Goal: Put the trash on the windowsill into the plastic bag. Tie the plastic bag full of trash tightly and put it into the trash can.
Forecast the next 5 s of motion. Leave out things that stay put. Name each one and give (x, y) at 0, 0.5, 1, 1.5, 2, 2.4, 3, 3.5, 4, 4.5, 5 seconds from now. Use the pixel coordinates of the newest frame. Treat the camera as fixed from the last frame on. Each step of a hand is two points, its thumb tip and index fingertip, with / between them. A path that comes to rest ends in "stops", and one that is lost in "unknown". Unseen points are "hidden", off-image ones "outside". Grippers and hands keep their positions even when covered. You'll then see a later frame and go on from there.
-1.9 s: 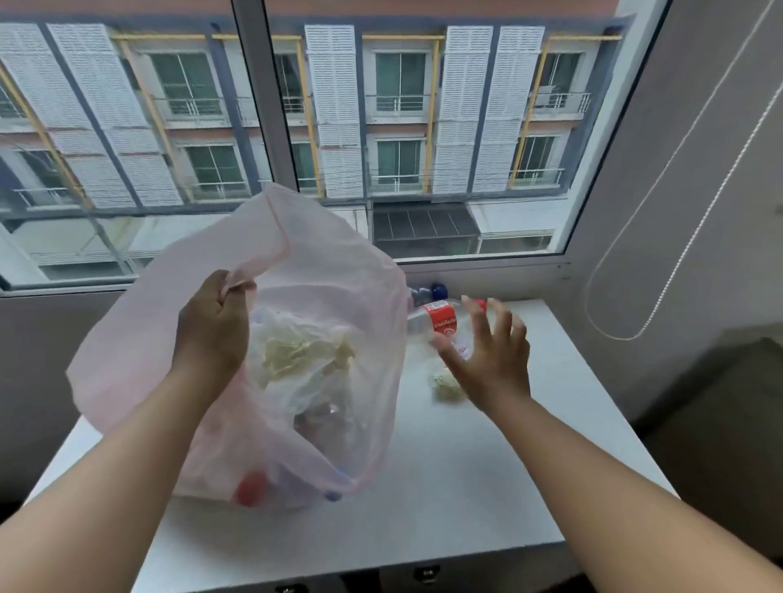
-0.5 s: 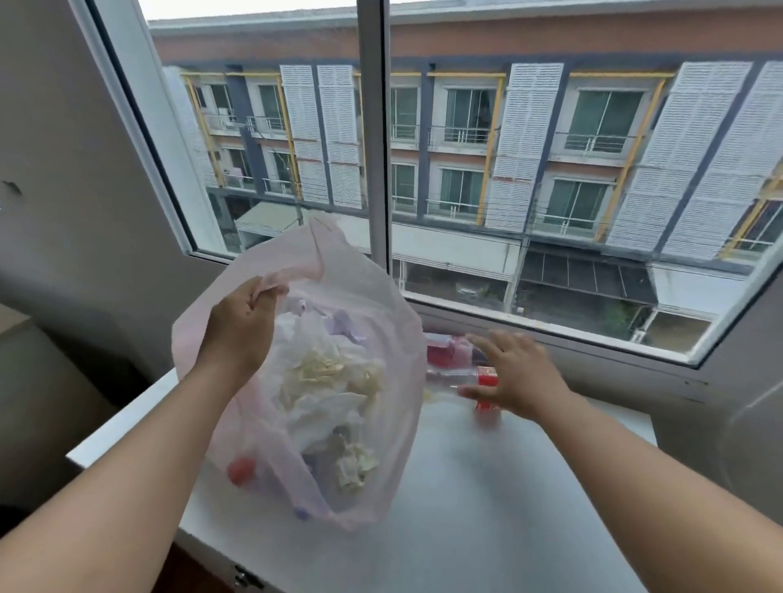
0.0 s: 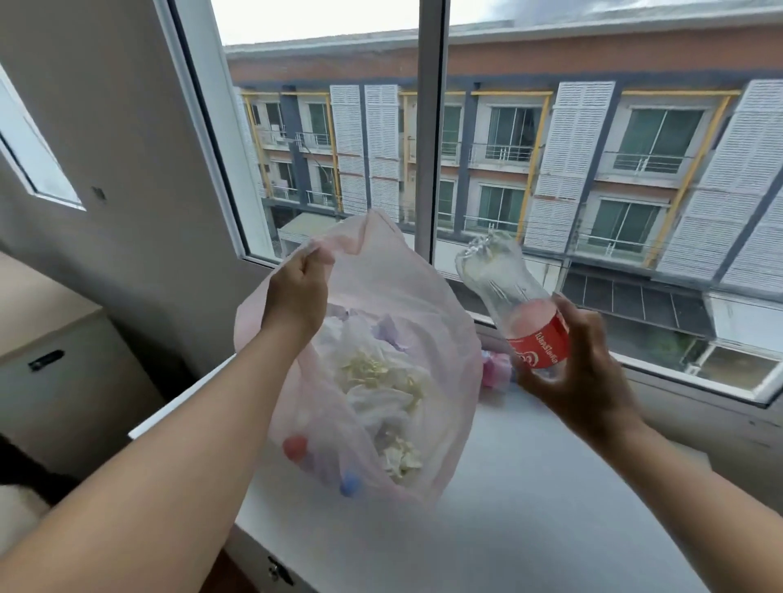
translucent pink plastic bag: (367, 361) (352, 363) (379, 376) (351, 386) (333, 372) (306, 351) (329, 302) (437, 312) (493, 314) (466, 290) (459, 301)
clear Coca-Cola bottle with red label: (519, 306) (354, 340) (417, 360) (417, 360) hidden hidden hidden hidden hidden hidden hidden
B'lue bottle with pink label: (495, 370) (495, 370) (495, 370) (480, 359) (337, 310) (280, 333) (261, 273) hidden hidden hidden hidden
left hand: (321, 248)/(336, 250) (287, 246)/(302, 247) (330, 260)/(335, 255) (270, 270)/(275, 279) (279, 226)/(278, 247) (243, 214)/(259, 235) (239, 240)/(239, 221) (320, 198)/(330, 208) (381, 177)/(395, 172) (374, 179)/(382, 171) (360, 176)/(382, 174)
right hand: (512, 366)/(551, 299) (349, 380)/(360, 307) (501, 318)/(511, 294) (505, 391)/(508, 356) (371, 375)/(388, 309) (303, 369)/(310, 318) (480, 239)/(474, 253) (645, 196)/(608, 198) (738, 144)/(697, 162) (709, 178)/(670, 187) (665, 183)/(625, 203)

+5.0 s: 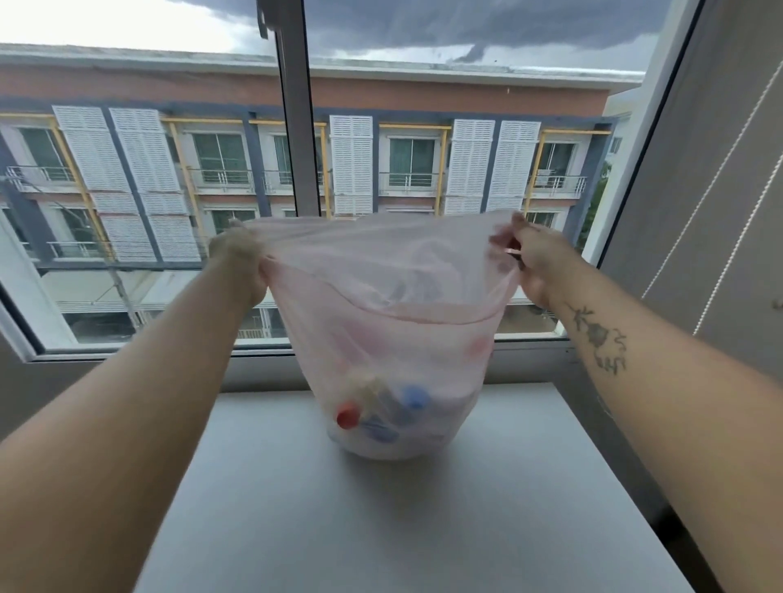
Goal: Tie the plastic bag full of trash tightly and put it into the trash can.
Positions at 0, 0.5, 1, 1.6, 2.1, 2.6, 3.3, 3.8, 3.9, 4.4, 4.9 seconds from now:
translucent pink plastic bag: (389, 333) (375, 373) (390, 377) (381, 373) (385, 365) (386, 357) (387, 359) (388, 367) (386, 362) (390, 363) (392, 358)
clear Coca-Cola bottle with red label: hidden (434, 372) (359, 371) hidden hidden hidden hidden hidden hidden hidden hidden
B'lue bottle with pink label: hidden (345, 351) (363, 345) (352, 344) (359, 331) (345, 325) hidden hidden hidden hidden hidden
left hand: (244, 230)/(264, 224) (245, 281)/(255, 287) (288, 310)/(315, 299) (319, 295)/(324, 282) (306, 271)/(323, 295) (288, 290)/(311, 289) (300, 281)/(315, 277) (323, 283)/(337, 281) (319, 279)/(338, 275) (340, 283)/(356, 281) (350, 282)/(362, 290)
right hand: (516, 213)/(497, 229) (470, 288)/(471, 304) (461, 277)/(447, 283) (439, 272)/(431, 274) (448, 270)/(446, 273) (503, 274)/(483, 279) (496, 268)/(481, 277) (454, 282)/(437, 283) (457, 279)/(441, 282) (443, 288)/(424, 295) (438, 286)/(425, 296)

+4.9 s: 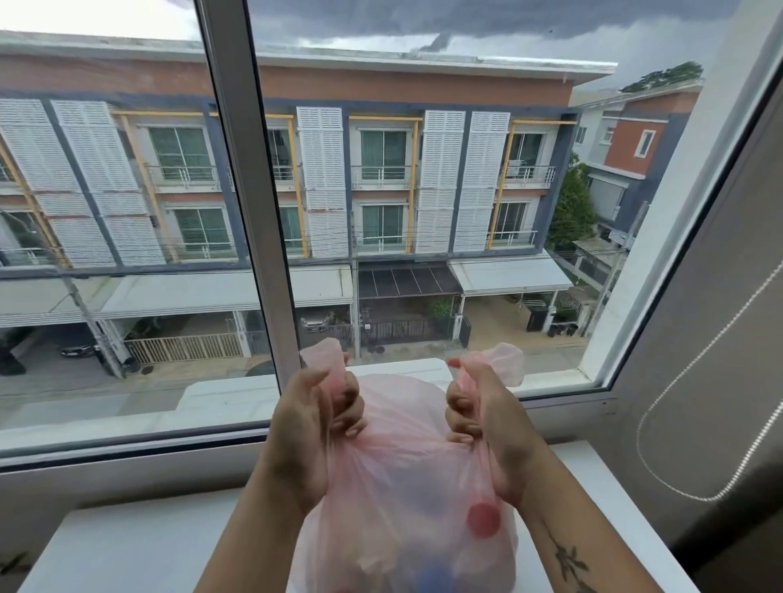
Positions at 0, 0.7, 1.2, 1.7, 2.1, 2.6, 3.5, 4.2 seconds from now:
translucent pink plastic bag: (406, 483) (408, 481) (409, 484) (408, 485) (404, 497) (406, 507) (411, 517) (409, 518)
left hand: (335, 365)/(354, 374) (344, 377)/(376, 365) (351, 364)/(367, 394) (373, 384)/(378, 383) (405, 392)/(395, 356) (392, 362)/(391, 392) (381, 349)/(363, 378) (400, 381)/(398, 405)
right hand: (461, 359)/(443, 372) (470, 352)/(449, 377) (474, 352)/(456, 385) (444, 360)/(442, 368) (405, 367)/(410, 371) (397, 366)/(402, 382) (374, 419)/(391, 444) (413, 383)/(408, 375)

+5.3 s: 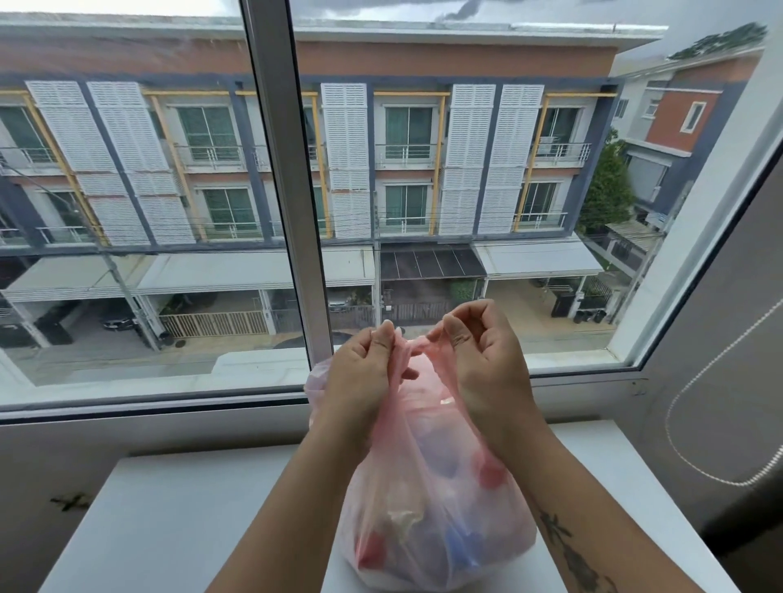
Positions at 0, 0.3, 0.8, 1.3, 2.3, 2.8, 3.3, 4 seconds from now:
translucent pink plastic bag: (431, 474) (434, 482) (435, 482) (425, 471) (431, 489) outside outside outside
left hand: (389, 322)/(408, 347) (435, 354)/(417, 353) (400, 334)/(419, 349) (310, 377)/(324, 400) (396, 396)/(380, 363) outside/(766, 456) outside outside
right hand: (446, 318)/(444, 324) (456, 315)/(452, 320) (449, 332)/(427, 339) (516, 356)/(497, 372) (458, 466)/(462, 460) outside outside outside

